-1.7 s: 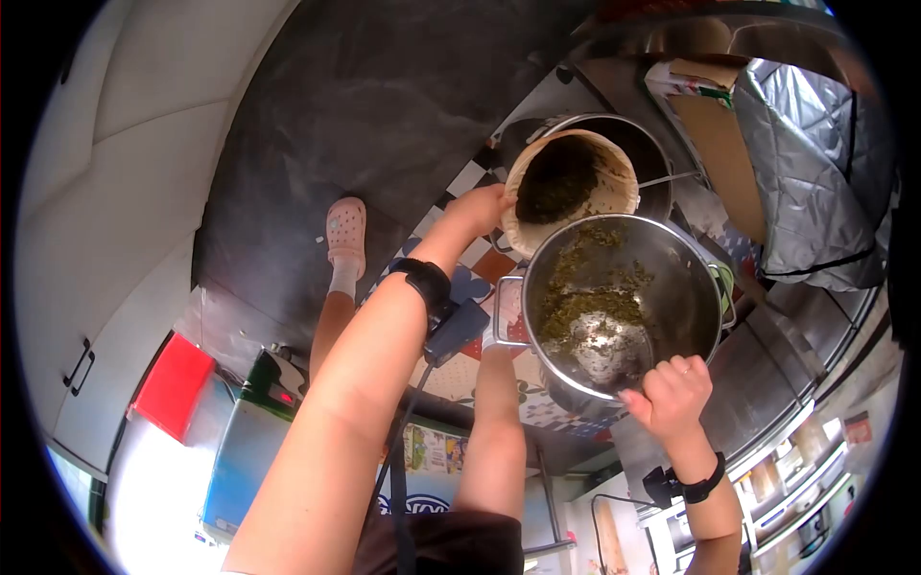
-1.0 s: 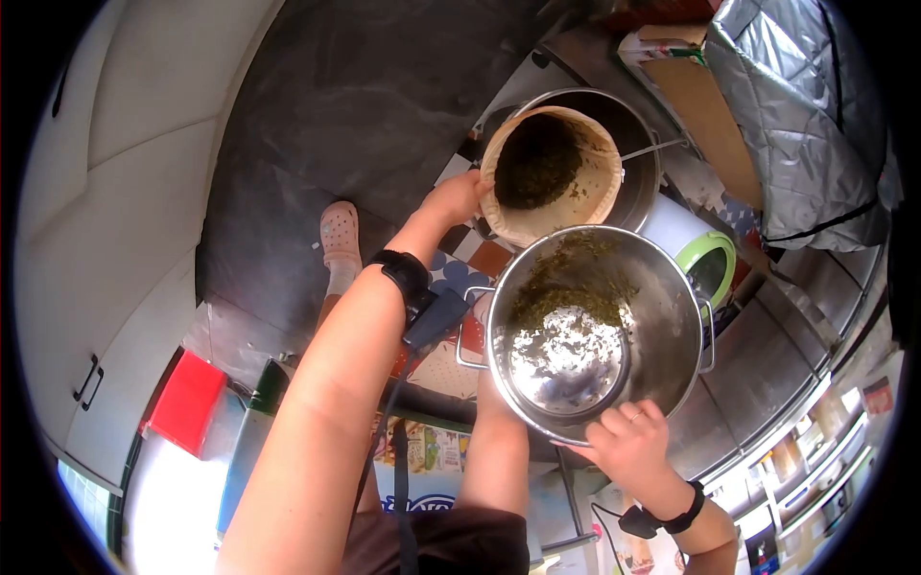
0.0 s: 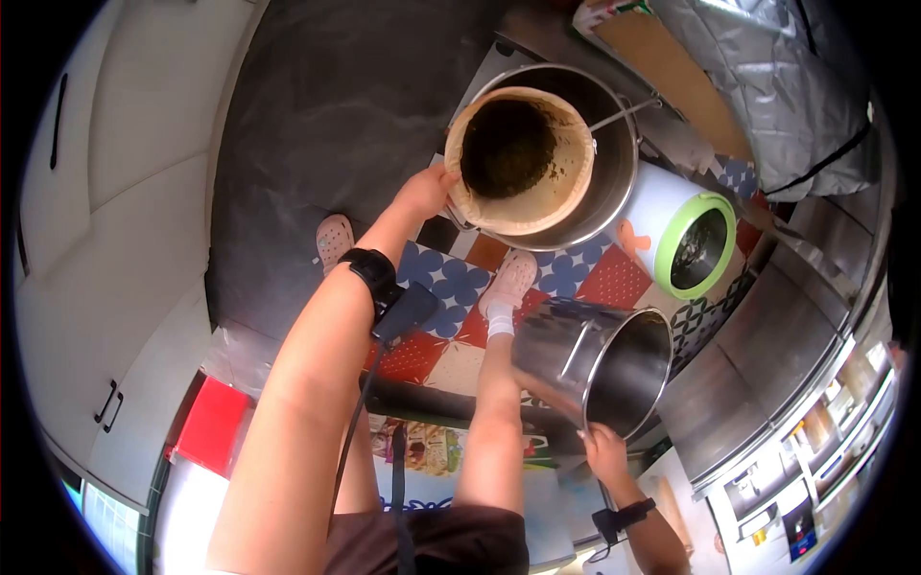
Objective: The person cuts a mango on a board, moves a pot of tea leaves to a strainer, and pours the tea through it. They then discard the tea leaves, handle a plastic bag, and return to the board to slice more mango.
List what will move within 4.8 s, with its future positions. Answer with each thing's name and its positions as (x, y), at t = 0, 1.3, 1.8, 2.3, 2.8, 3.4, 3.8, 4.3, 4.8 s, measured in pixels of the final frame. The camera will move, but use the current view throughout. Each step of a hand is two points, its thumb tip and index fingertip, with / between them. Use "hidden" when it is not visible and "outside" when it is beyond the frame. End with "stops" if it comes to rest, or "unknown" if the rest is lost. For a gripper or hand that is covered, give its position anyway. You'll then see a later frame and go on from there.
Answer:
small steel pot: (597, 367) (630, 315) (621, 314) stops
cloth tea strainer with metal handle: (518, 161) (514, 163) (515, 162) (511, 163) (516, 166) (523, 172) (559, 196) (599, 226) (624, 222)
left hand: (456, 172)/(452, 182) (465, 178)/(452, 193) (465, 178)/(454, 193) (462, 178)/(452, 192) (460, 177)/(455, 191) (459, 170)/(454, 188) (505, 159)/(490, 151) (484, 106)/(479, 122) (467, 183)/(456, 184)
right hand: (586, 436)/(588, 431) (610, 312)/(607, 320) (597, 306)/(594, 316) (592, 303)/(592, 308) (617, 257)/(622, 245) (585, 152)/(598, 150) (607, 230)/(609, 237) (612, 303)/(613, 295) (604, 315)/(605, 307)

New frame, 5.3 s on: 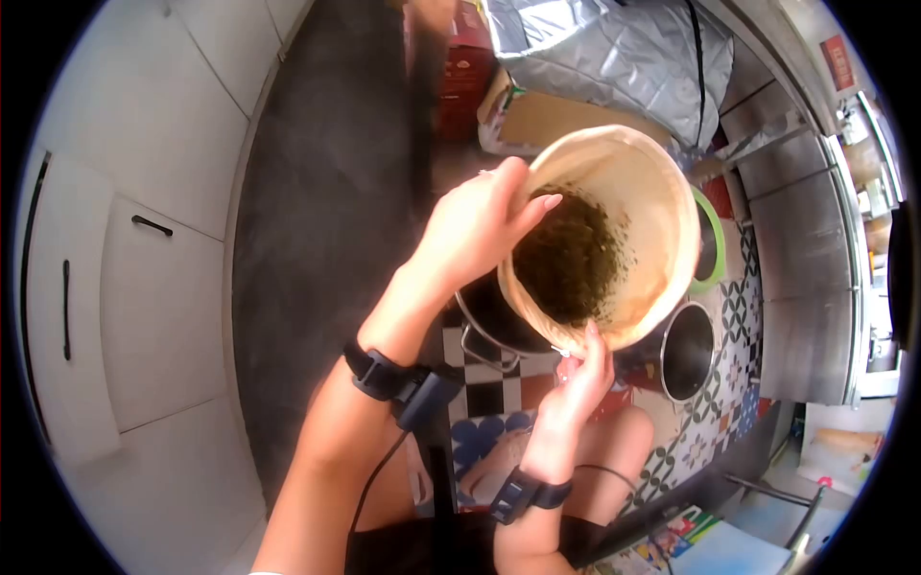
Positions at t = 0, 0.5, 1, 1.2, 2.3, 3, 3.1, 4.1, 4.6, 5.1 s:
cloth tea strainer with metal handle: (602, 239) (581, 242) (581, 233) (585, 234) (596, 246) (599, 251) (600, 245) (605, 245) (610, 245) (608, 237)
left hand: (551, 198)/(515, 197) (517, 184)/(490, 180) (518, 167)/(490, 164) (528, 171)/(501, 169) (534, 190)/(511, 176) (488, 402)/(496, 378) (484, 400)/(493, 369) (481, 383)/(484, 365) (458, 398)/(450, 394) (472, 395)/(468, 368)
right hand: (598, 326)/(592, 326) (565, 329)/(544, 345) (556, 307)/(532, 327) (556, 305)/(535, 322) (564, 325)/(552, 325) (570, 332)/(557, 338) (565, 324)/(555, 333) (555, 325)/(544, 318) (542, 345)/(543, 322) (554, 352)/(552, 331)

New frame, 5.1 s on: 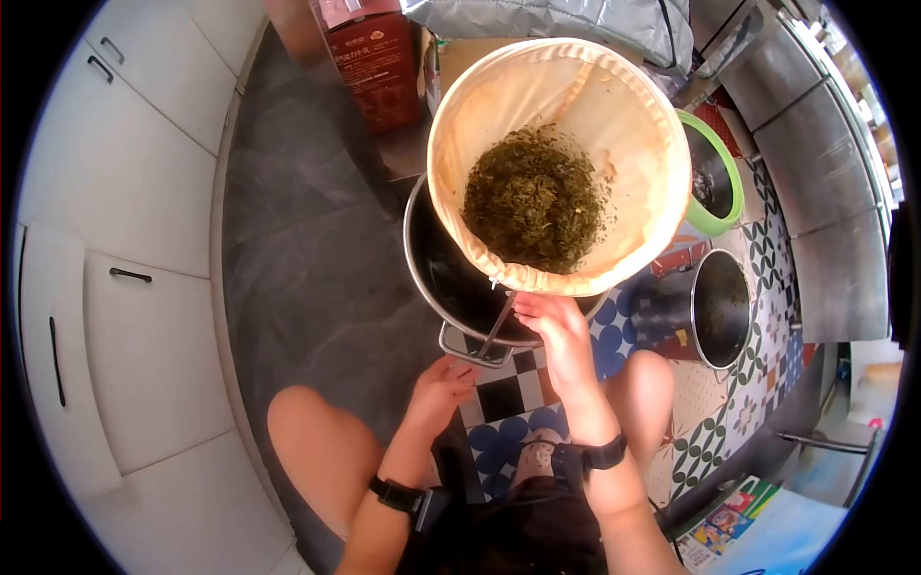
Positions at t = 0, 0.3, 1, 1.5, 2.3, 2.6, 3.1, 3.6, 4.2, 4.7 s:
left hand: (466, 384)/(463, 357) (469, 371)/(464, 349) (524, 422)/(508, 425) (500, 484)/(514, 465) unknown
right hand: (535, 316)/(531, 293) (563, 318)/(579, 286) (657, 308)/(668, 291) (706, 339)/(707, 330) unknown

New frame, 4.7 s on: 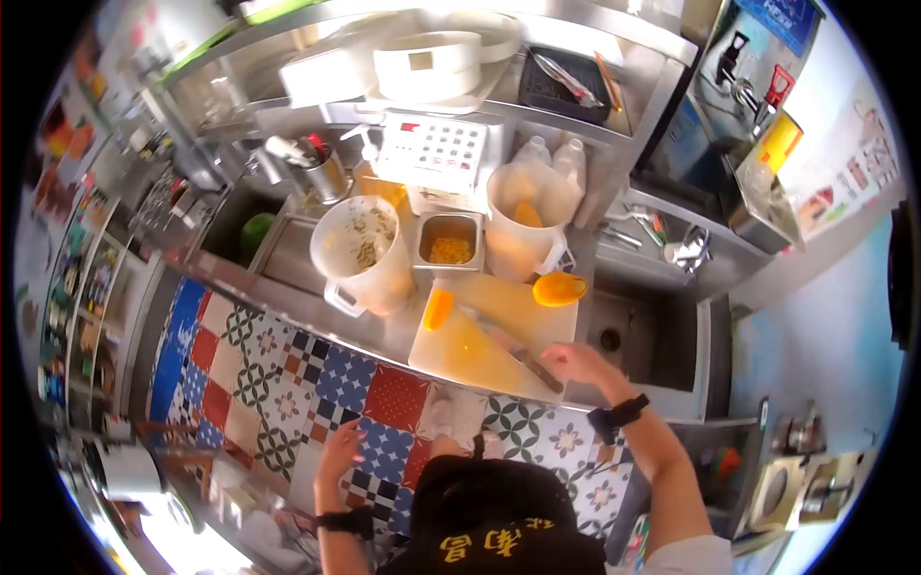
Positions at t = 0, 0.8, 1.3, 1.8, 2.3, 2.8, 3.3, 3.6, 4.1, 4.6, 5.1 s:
clear disposable plastic glove: hidden (774, 200) (801, 152) (758, 236) (711, 251) (479, 264) (547, 279) (621, 259) (627, 271) (536, 375) (497, 473)
crumpled clear plastic glove: hidden hidden hidden hidden hidden hidden (408, 229) (317, 208) (420, 215) hidden hidden
left hand: (355, 439)/(357, 422) (542, 341)/(541, 327) (673, 310)/(669, 296) (757, 260)/(744, 238) (683, 242)/(682, 246) (428, 244)/(438, 237) (394, 251)/(418, 245) (298, 231)/(275, 213) (516, 219)/(501, 195) (450, 399)/(433, 374) (504, 468)/(477, 463)
right hand: (551, 366)/(548, 360) (802, 208)/(809, 189) (809, 164)/(809, 170) (775, 283)/(779, 265) (759, 291)/(755, 271) (730, 265)/(722, 253) (591, 294)/(578, 289) (657, 271)/(647, 271) (652, 293)/(639, 286) (528, 338)/(511, 335) (509, 395)/(493, 403)

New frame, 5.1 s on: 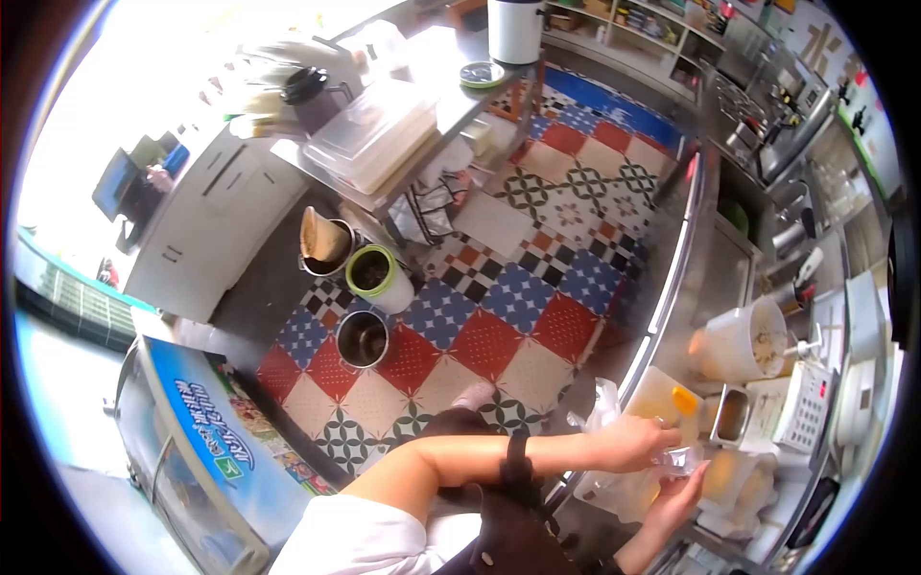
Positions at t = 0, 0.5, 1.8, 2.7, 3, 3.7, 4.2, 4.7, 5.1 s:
clear disposable plastic glove: (633, 453) (580, 377) (702, 458) (713, 490) (716, 490) (706, 441) (657, 406) (637, 427) (576, 348)
torn scrap of clear plastic: hidden hidden hidden hidden hidden (758, 494) (770, 445) (673, 414) (761, 339)
left hand: (656, 464)/(668, 442) (595, 373)/(632, 352) (671, 487)/(688, 475) (702, 503)/(717, 504) (697, 508)/(713, 501) (685, 395)/(667, 382) (612, 367)/(632, 342) (639, 423)/(663, 406) (567, 287)/(579, 266)
right hand: (705, 470)/(690, 456) (652, 428)/(658, 424) (737, 495)/(727, 506) (733, 517)/(736, 522) (734, 522)/(739, 526) (754, 507)/(769, 505) (781, 461)/(783, 452) (666, 440)/(678, 405) (766, 343)/(785, 337)

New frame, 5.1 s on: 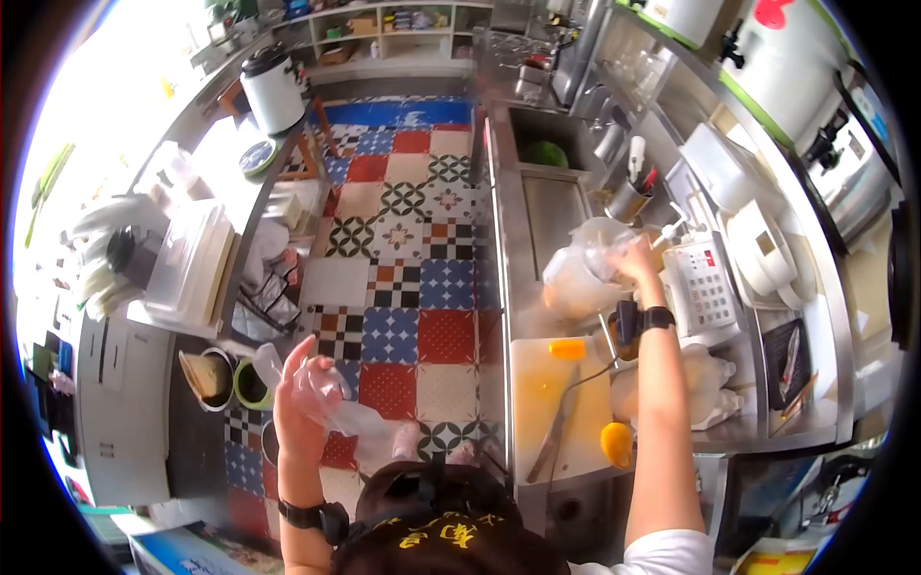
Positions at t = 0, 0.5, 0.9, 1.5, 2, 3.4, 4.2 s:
clear disposable plastic glove: (334, 407) (357, 399) (363, 392) (420, 374) (531, 377) (509, 426) (577, 397)
torn scrap of clear plastic: (604, 259) (610, 238) (574, 276) hidden hidden hidden hidden
left hand: (285, 369)/(308, 337) (314, 355)/(349, 330) (304, 355)/(324, 316) (362, 333)/(394, 302) (463, 397)/(468, 401) (439, 483)/(481, 466) (567, 387)/(585, 364)
right hand: (611, 260)/(631, 240) (605, 247)/(607, 240) (570, 267)/(581, 239) (465, 391)/(457, 387) (560, 403)/(570, 389) (506, 484)/(529, 493) (528, 464)/(546, 464)

